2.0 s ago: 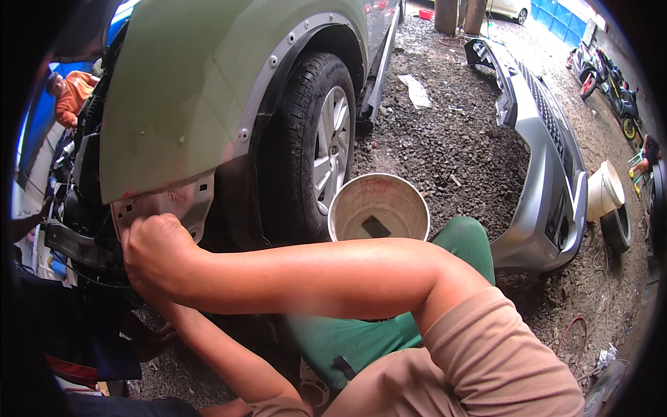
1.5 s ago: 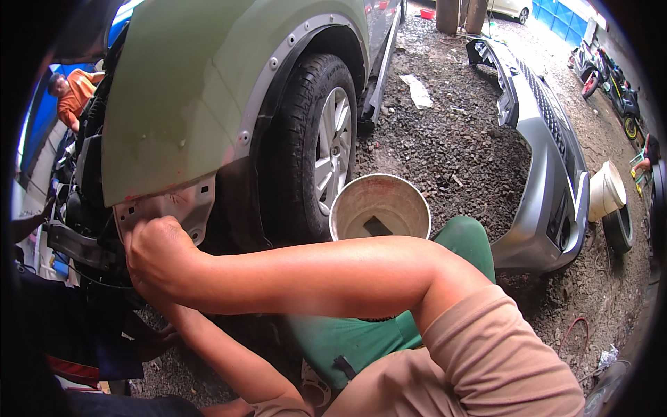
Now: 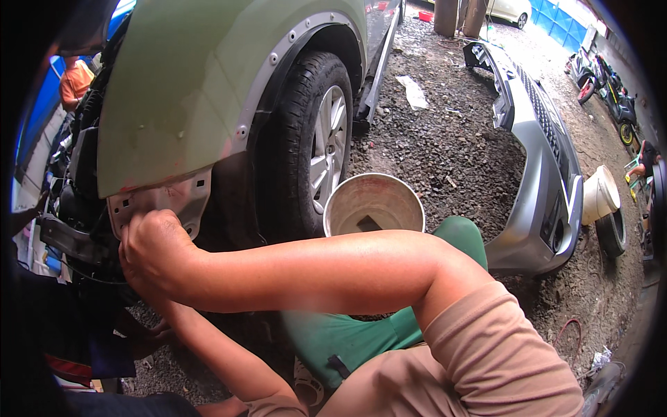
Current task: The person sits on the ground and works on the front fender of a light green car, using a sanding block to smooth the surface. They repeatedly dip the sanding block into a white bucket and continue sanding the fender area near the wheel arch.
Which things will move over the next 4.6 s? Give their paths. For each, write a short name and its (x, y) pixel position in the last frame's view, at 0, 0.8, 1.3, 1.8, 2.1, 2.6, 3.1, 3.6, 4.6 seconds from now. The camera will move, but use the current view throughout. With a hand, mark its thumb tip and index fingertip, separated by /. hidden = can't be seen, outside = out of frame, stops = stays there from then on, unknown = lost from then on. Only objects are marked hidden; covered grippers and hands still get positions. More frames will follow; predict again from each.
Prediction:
left hand: (145, 237)/(152, 221) (151, 231)/(158, 223) (140, 243)/(137, 233) (164, 233)/(149, 218) (173, 228)/(151, 220) (170, 223)/(147, 213) (162, 219)/(143, 211) (166, 226)/(143, 220) (167, 232)/(150, 224)
right hand: (145, 266)/(152, 253) (143, 257)/(150, 246) (230, 250)/(234, 247) (167, 235)/(157, 224) (159, 236)/(155, 228) (147, 226)/(149, 220) (160, 233)/(159, 224) (234, 168)/(222, 165) outside/(316, 3)

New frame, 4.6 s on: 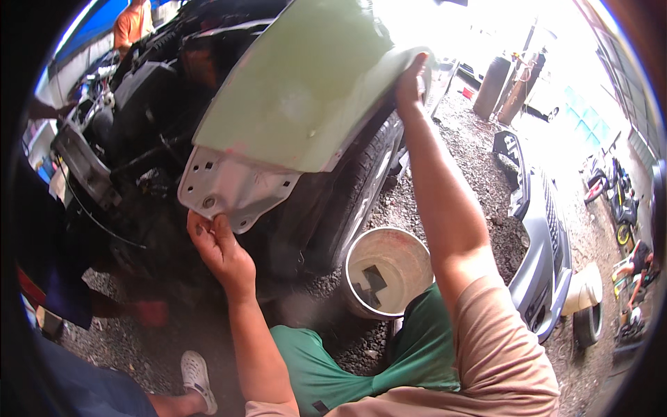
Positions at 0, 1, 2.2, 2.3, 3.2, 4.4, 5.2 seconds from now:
left hand: (219, 216)/(200, 199) (191, 210)/(191, 208) (189, 209)/(189, 205) (187, 210)/(186, 205) (190, 207)/(190, 203) (228, 208)/(228, 200) (224, 199)/(218, 201)
right hand: (427, 57)/(410, 62) (432, 50)/(425, 64) (359, 93)/(379, 91) unknown

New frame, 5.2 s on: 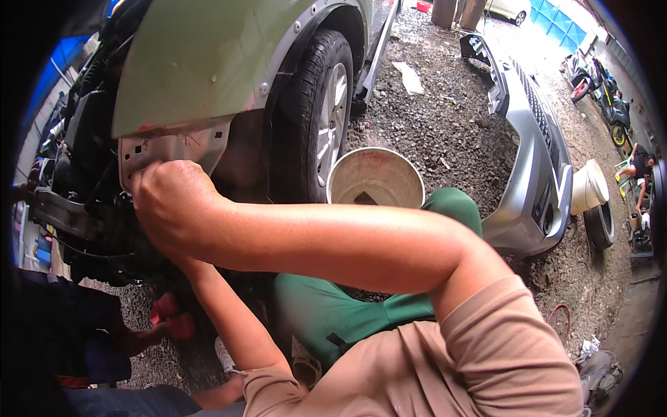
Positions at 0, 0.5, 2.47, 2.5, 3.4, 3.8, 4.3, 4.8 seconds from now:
dark sandpaper piece: hidden hidden hidden hidden (351, 185) (347, 181) (359, 170) hidden
left hand: (170, 180)/(167, 184) (156, 196)/(134, 185) (355, 215)/(351, 206) (355, 215)/(351, 207) (355, 216)/(348, 209) (354, 216)/(349, 209) (354, 216)/(350, 208) (362, 237)/(357, 238)
right hand: (159, 213)/(162, 196) (361, 150)/(374, 147) (355, 214)/(351, 212) (356, 208)/(353, 206) (356, 175)/(353, 175) (354, 181)/(349, 178) (353, 157)/(340, 165) (361, 150)/(361, 137)

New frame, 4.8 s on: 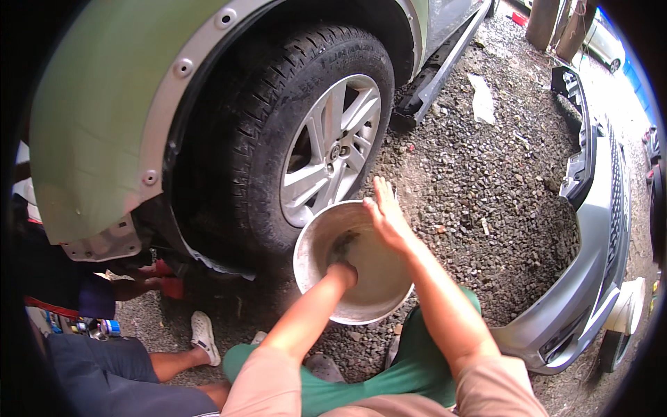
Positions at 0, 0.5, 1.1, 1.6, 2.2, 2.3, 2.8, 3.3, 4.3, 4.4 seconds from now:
left hand: (352, 282)/(348, 279) (361, 268)/(361, 268) (348, 212)/(339, 201) (360, 200)/(356, 193) (364, 201)/(364, 192) (361, 201)/(364, 195) (362, 198)/(365, 198) (347, 197)/(350, 189) (355, 203)/(355, 191) (359, 202)/(359, 190)
right hand: (366, 201)/(377, 179) (373, 181)/(384, 162) (375, 194)/(383, 173) (386, 191)/(394, 171) (387, 192)/(393, 172) (388, 193)/(394, 172) (389, 192)/(394, 172) (374, 205)/(371, 182) (366, 271)/(371, 266) (368, 272)/(374, 267)

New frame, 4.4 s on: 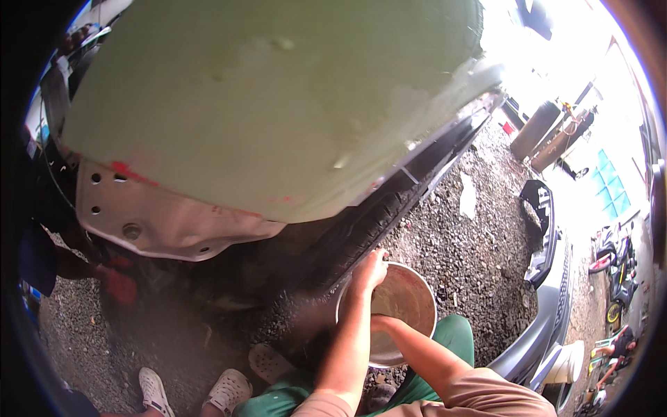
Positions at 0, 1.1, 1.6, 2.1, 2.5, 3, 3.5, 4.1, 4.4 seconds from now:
left hand: (385, 264)/(385, 253) (390, 261)/(390, 250) (397, 259)/(392, 249) (398, 251)/(384, 240) (396, 253)/(384, 244) (396, 256)/(384, 248) (436, 291)/(434, 238) (435, 141)/(470, 89) (463, 121)/(486, 84)
right hand: (360, 326)/(361, 322) (367, 336)/(369, 330) (387, 305)/(385, 297) (422, 255)/(426, 242) (413, 253)/(421, 244) (413, 248)/(417, 244) (397, 255)/(402, 253) (393, 255)/(393, 259) (390, 256)/(391, 258)

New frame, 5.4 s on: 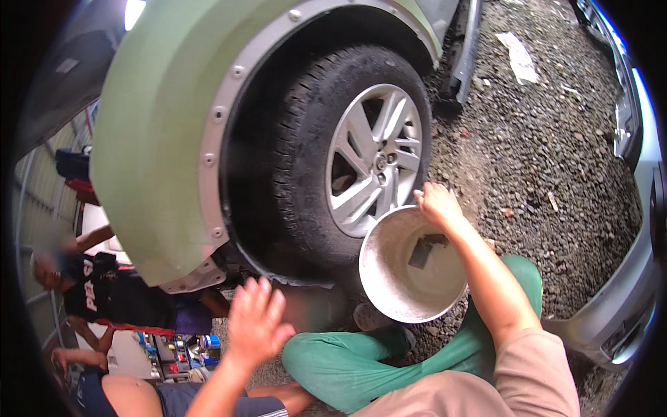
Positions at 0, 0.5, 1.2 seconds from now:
left hand: (291, 327)/(276, 291) (312, 374)/(310, 346) (337, 365)/(340, 342)
right hand: (419, 193)/(428, 192) (415, 252)/(419, 250) (415, 289)/(424, 285)

